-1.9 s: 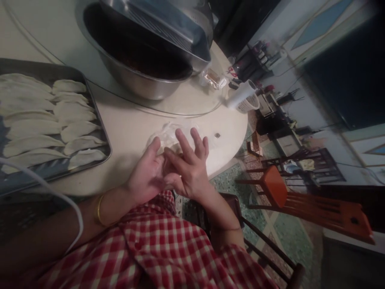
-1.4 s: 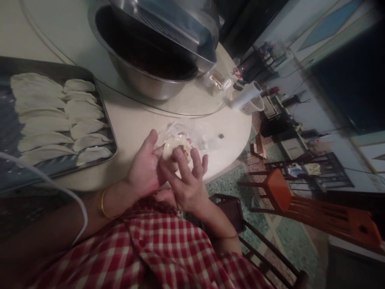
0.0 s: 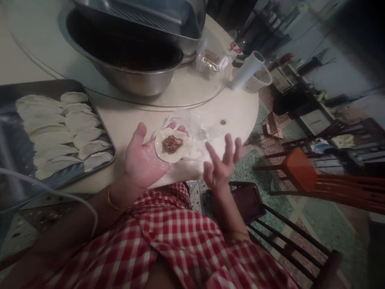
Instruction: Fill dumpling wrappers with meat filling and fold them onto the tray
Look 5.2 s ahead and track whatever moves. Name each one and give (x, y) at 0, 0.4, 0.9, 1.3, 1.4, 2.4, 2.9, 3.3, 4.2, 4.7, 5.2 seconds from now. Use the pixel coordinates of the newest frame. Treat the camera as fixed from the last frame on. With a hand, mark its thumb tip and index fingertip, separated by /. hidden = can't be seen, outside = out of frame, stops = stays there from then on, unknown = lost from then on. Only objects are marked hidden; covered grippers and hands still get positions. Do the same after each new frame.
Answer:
dumpling wrapper with meat filling: (172, 144) (173, 145) (175, 145) (172, 146) (169, 145) (169, 144) (173, 150) (174, 149) (174, 162) (173, 164) (179, 161)
left hand: (143, 123)/(172, 125) (148, 124)/(176, 125) (149, 124)/(176, 124) (148, 129)/(175, 127) (144, 128)/(172, 126) (144, 121)/(173, 124) (150, 123)/(178, 128) (152, 123)/(180, 127) (181, 152)/(188, 143) (178, 153)/(187, 150) (179, 152)/(191, 147)
right hand: (205, 161)/(204, 142) (221, 130)/(215, 130) (220, 158)/(210, 136) (155, 185)/(156, 155) (159, 188)/(159, 160) (186, 163)/(183, 142) (199, 152)/(197, 135) (181, 166)/(181, 166) (172, 174)/(170, 179) (178, 166)/(177, 164) (184, 158)/(193, 146)

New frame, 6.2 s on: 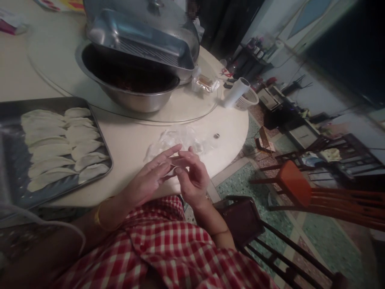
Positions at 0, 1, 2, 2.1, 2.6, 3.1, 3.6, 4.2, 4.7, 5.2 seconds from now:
dumpling wrapper with meat filling: (172, 170) (165, 167) (163, 165) (162, 164) (161, 168) (165, 168) (164, 166) (164, 166) (164, 166) (160, 169)
left hand: (172, 160)/(180, 147) (164, 166)/(166, 171) (165, 164)/(166, 165) (163, 163)/(165, 165) (158, 170)/(161, 167) (160, 172)/(166, 170) (159, 174)/(168, 169) (163, 173)/(169, 169) (160, 173)/(165, 169) (163, 170)/(166, 166)
right hand: (179, 170)/(182, 157) (175, 169)/(172, 162) (173, 167)/(174, 157) (172, 168)/(172, 158) (176, 168)/(176, 160) (176, 170)/(177, 163) (178, 169)/(181, 161) (178, 171)/(181, 163) (182, 170)/(184, 163) (179, 175)/(182, 167)

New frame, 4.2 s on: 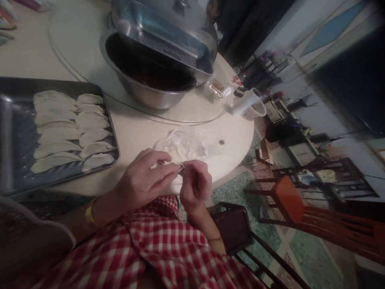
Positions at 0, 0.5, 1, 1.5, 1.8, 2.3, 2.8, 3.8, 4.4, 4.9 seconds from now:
right hand: (186, 172)/(192, 166) (190, 172)/(194, 165) (186, 177)/(193, 170) (186, 176)/(193, 169) (187, 175)/(192, 168) (187, 175)/(193, 168) (188, 175)/(194, 169) (186, 174)/(189, 168) (181, 175)/(181, 169) (179, 170)/(179, 164)

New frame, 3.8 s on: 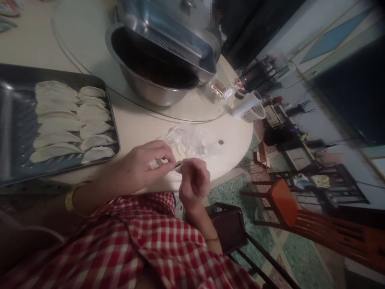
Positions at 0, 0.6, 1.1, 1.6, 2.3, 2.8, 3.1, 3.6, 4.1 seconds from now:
dumpling wrapper with meat filling: (170, 165) (168, 164) (167, 162) (169, 160) (170, 160) (172, 158) (177, 158) (182, 157) (181, 157)
left hand: (173, 163)/(173, 167) (172, 164)/(174, 163) (170, 164)/(172, 163) (169, 164)/(169, 155) (170, 162)/(169, 158) (177, 159)/(181, 149) (177, 152)/(179, 148) (180, 157)/(174, 154) (179, 157)/(176, 155)
right hand: (186, 170)/(189, 164) (181, 171)/(182, 164) (180, 166)/(180, 159) (183, 163)/(183, 156) (183, 163)/(184, 156) (183, 157)/(180, 147) (195, 158)/(196, 145) (194, 160)/(197, 150) (191, 161)/(196, 148)

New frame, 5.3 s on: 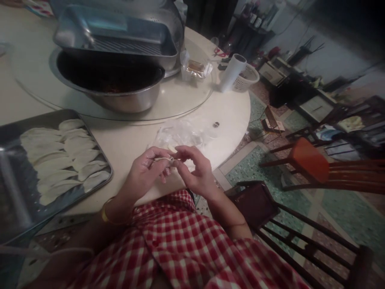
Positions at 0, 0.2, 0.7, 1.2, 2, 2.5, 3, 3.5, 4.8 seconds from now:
dumpling wrapper with meat filling: (167, 161) (168, 161) (170, 162) (169, 162) (171, 161) (170, 158) (173, 162) stops
left hand: (167, 160)/(168, 159) (170, 161)/(169, 159) (175, 163)/(173, 160) (174, 162)/(174, 159) (173, 160)/(174, 157) (173, 158)/(174, 153) (173, 161)/(172, 157) (178, 166)/(175, 162) (176, 161)/(177, 157)
right hand: (177, 162)/(175, 151) (181, 158)/(178, 147) (182, 157)/(180, 145) (182, 161)/(176, 151) (182, 163)/(176, 154) (185, 165)/(181, 153) (187, 164)/(186, 155) (186, 161)/(183, 154) (183, 167)/(184, 155)

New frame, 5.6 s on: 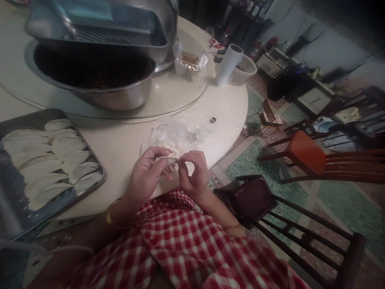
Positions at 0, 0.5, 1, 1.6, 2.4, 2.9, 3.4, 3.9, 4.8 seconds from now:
dumpling wrapper with meat filling: (168, 161) (166, 161) (163, 164) (157, 170) (151, 177) (149, 178) (149, 181) (120, 193) hidden
left hand: (170, 159)/(165, 156) (167, 159)/(162, 156) (167, 166)/(164, 160) (162, 177)/(161, 149) (162, 184)/(167, 150) (162, 185)/(166, 148) (160, 192)/(164, 148) (122, 194)/(131, 171) unknown
right hand: (183, 163)/(180, 159) (181, 166)/(180, 163) (177, 167)/(174, 163) (168, 170)/(162, 164) (155, 176)/(145, 168) (152, 179)/(143, 171) (144, 185)/(136, 181) (156, 175)/(143, 168) (149, 171)/(137, 164)

